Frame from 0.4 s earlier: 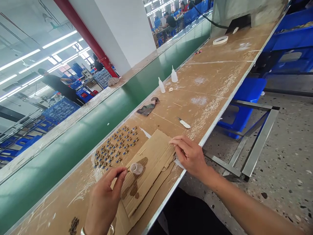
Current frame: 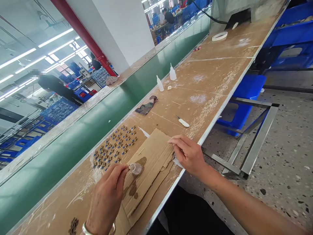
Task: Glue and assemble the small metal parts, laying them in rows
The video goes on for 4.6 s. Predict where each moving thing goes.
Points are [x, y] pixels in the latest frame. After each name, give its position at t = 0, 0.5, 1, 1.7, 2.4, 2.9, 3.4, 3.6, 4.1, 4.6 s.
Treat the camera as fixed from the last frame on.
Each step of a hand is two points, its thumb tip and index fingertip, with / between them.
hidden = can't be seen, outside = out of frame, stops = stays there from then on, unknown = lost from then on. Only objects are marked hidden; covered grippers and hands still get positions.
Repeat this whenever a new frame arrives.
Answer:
small blue and brass metal part: [130, 168] [132, 168] [132, 167] [131, 168] outside outside outside outside outside outside
left hand: [127, 170]/[129, 171] [129, 170]/[130, 171] [129, 169]/[131, 170] [127, 172]/[128, 170] outside outside outside outside outside outside

